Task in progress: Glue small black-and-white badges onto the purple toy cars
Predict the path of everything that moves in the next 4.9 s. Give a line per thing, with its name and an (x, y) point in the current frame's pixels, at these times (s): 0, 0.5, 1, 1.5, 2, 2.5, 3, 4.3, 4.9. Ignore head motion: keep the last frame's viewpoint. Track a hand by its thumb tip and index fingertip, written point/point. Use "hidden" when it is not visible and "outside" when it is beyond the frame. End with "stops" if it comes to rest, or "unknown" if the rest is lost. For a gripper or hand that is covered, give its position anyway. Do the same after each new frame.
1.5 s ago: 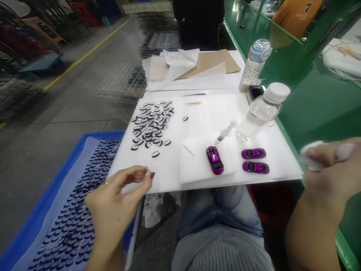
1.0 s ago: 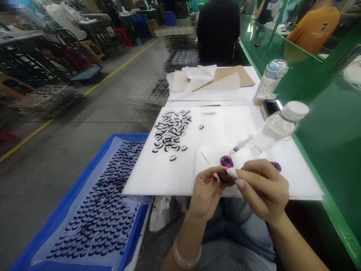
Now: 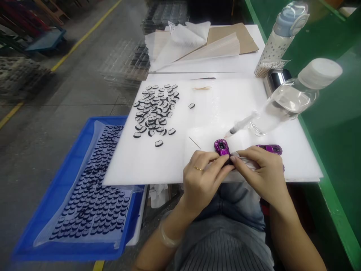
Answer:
purple toy car: hidden hidden hidden hidden (331, 90) (331, 90) (339, 104) (223, 162) (224, 162)
white wiping cloth: (245, 161) (245, 163) (248, 160) (252, 163) (293, 140) stops
glue syringe: (240, 125) (240, 125) (240, 125) (240, 125) (240, 125) (240, 125) (240, 125) (300, 160) (282, 158)
left hand: (232, 161)/(228, 156) (220, 158)/(224, 150) (219, 159)/(225, 151) (223, 165)/(226, 160) (212, 164)/(213, 152) (223, 159)/(225, 153) unknown
right hand: (232, 155)/(232, 158) (230, 157)/(235, 163) (231, 157)/(242, 166) (235, 156)/(244, 169) (221, 155)/(228, 139) (356, 160)/outside (332, 101)/(337, 99) (340, 157)/(279, 176) (338, 139)/(271, 171)

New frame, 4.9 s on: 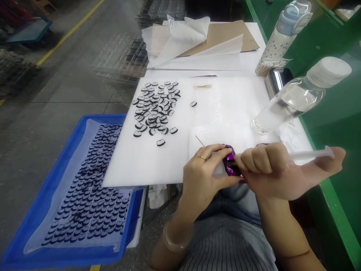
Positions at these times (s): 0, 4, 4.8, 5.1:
purple toy car: (231, 161) (229, 152) stops
white wiping cloth: (293, 139) hidden (227, 157) (229, 154)
glue syringe: (293, 157) (243, 128) stops
clear plastic bottle with white cap: (294, 99) hidden (286, 95) (286, 95)
small black-and-white badge: hidden (160, 157) (219, 157) (219, 159)
left hand: (245, 172)/(232, 151) (163, 158)/(162, 156) (227, 160)/(227, 152) (230, 159)/(229, 152)

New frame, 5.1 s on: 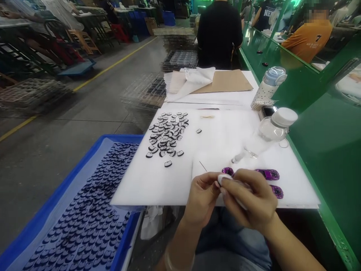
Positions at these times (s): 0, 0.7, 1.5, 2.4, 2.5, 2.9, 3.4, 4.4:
purple toy car: (228, 174) (230, 181) (230, 183) (229, 183) (229, 182) outside hidden hidden
purple toy car: (275, 192) (275, 192) (275, 192) (275, 192) (275, 192) (268, 189) (224, 183) (230, 191)
white wiping cloth: (225, 180) (251, 194) (250, 196) (288, 167) stops
glue syringe: (239, 157) (239, 157) (239, 157) (239, 157) (239, 157) (239, 157) (235, 163) (274, 177)
small black-and-white badge: (218, 183) (233, 190) (232, 187) (233, 188) (235, 188) hidden hidden hidden
left hand: (226, 184)/(227, 178) (235, 192)/(235, 185) (227, 186)/(231, 180) (240, 215)/(230, 181) (232, 207)/(224, 176) (271, 195)/(277, 192) (231, 193)/(233, 179) (242, 203)/(231, 178)
right hand: (235, 191)/(226, 188) (239, 188)/(239, 189) (238, 186)/(240, 190) (258, 169)/(264, 161) (231, 182)/(240, 168) (360, 218)/outside (233, 166)/(234, 164) (295, 174)/(262, 190)

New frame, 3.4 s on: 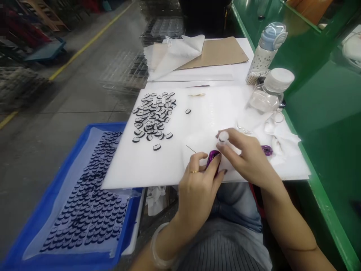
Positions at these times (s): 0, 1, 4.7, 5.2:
purple toy car: (213, 160) (219, 167) (218, 163) (218, 163)
white wiping cloth: (284, 145) (284, 145) (308, 108) (311, 135)
glue syringe: (223, 139) (258, 148) (226, 130) (226, 130)
left hand: (220, 169)/(222, 155) (231, 178)/(221, 155) (158, 166)/(161, 164) (152, 166)/(157, 157)
right hand: (220, 142)/(222, 140) (285, 139)/(251, 162) (305, 91)/(304, 92) (338, 92)/(326, 110)

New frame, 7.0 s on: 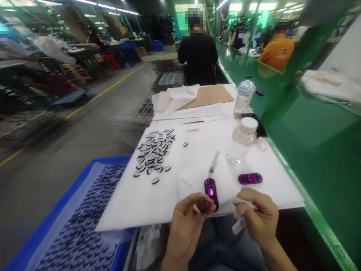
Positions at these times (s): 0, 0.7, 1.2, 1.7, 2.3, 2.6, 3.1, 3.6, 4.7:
purple toy car: (211, 194) (211, 194) (211, 192) (212, 194) (212, 191) (213, 193) (216, 190) (332, 203) hidden
purple toy car: (250, 178) (250, 178) (250, 178) (250, 178) (250, 178) (250, 178) (250, 178) (251, 177) (207, 200)
white wiping cloth: (240, 213) (233, 197) (229, 200) (229, 202) (219, 201) (229, 200) (265, 176) stops
glue syringe: (214, 163) (214, 163) (214, 163) (214, 163) (214, 163) (214, 163) (214, 163) (214, 163) (235, 181)
small black-and-white badge: (203, 205) (204, 206) (211, 200) (211, 199) (212, 199) (212, 198) (219, 193) hidden hidden
left hand: (197, 207)/(204, 198) (203, 209)/(205, 199) (214, 206)/(214, 194) (206, 198)/(211, 190) (207, 202)/(211, 189) (212, 206)/(211, 194) (213, 210)/(202, 182) (242, 182)/(248, 181) (212, 211)/(208, 191)
right hand: (234, 203)/(232, 206) (232, 193)/(228, 195) (218, 197)/(218, 200) (216, 198)/(220, 201) (214, 204)/(209, 199) (229, 195)/(227, 196) (215, 195)/(217, 178) (310, 181)/(316, 177) (253, 162)/(241, 197)

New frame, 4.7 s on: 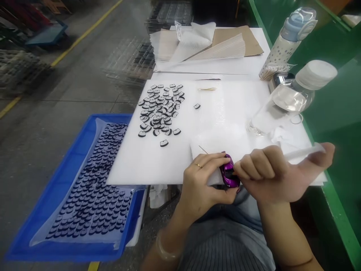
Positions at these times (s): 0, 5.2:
purple toy car: (229, 171) (235, 158)
white wiping cloth: (285, 141) (334, 157)
glue syringe: (290, 156) (238, 131)
left hand: (233, 182)/(232, 162) (226, 171)/(231, 165)
right hand: (342, 132)/(287, 176) outside/(338, 153)

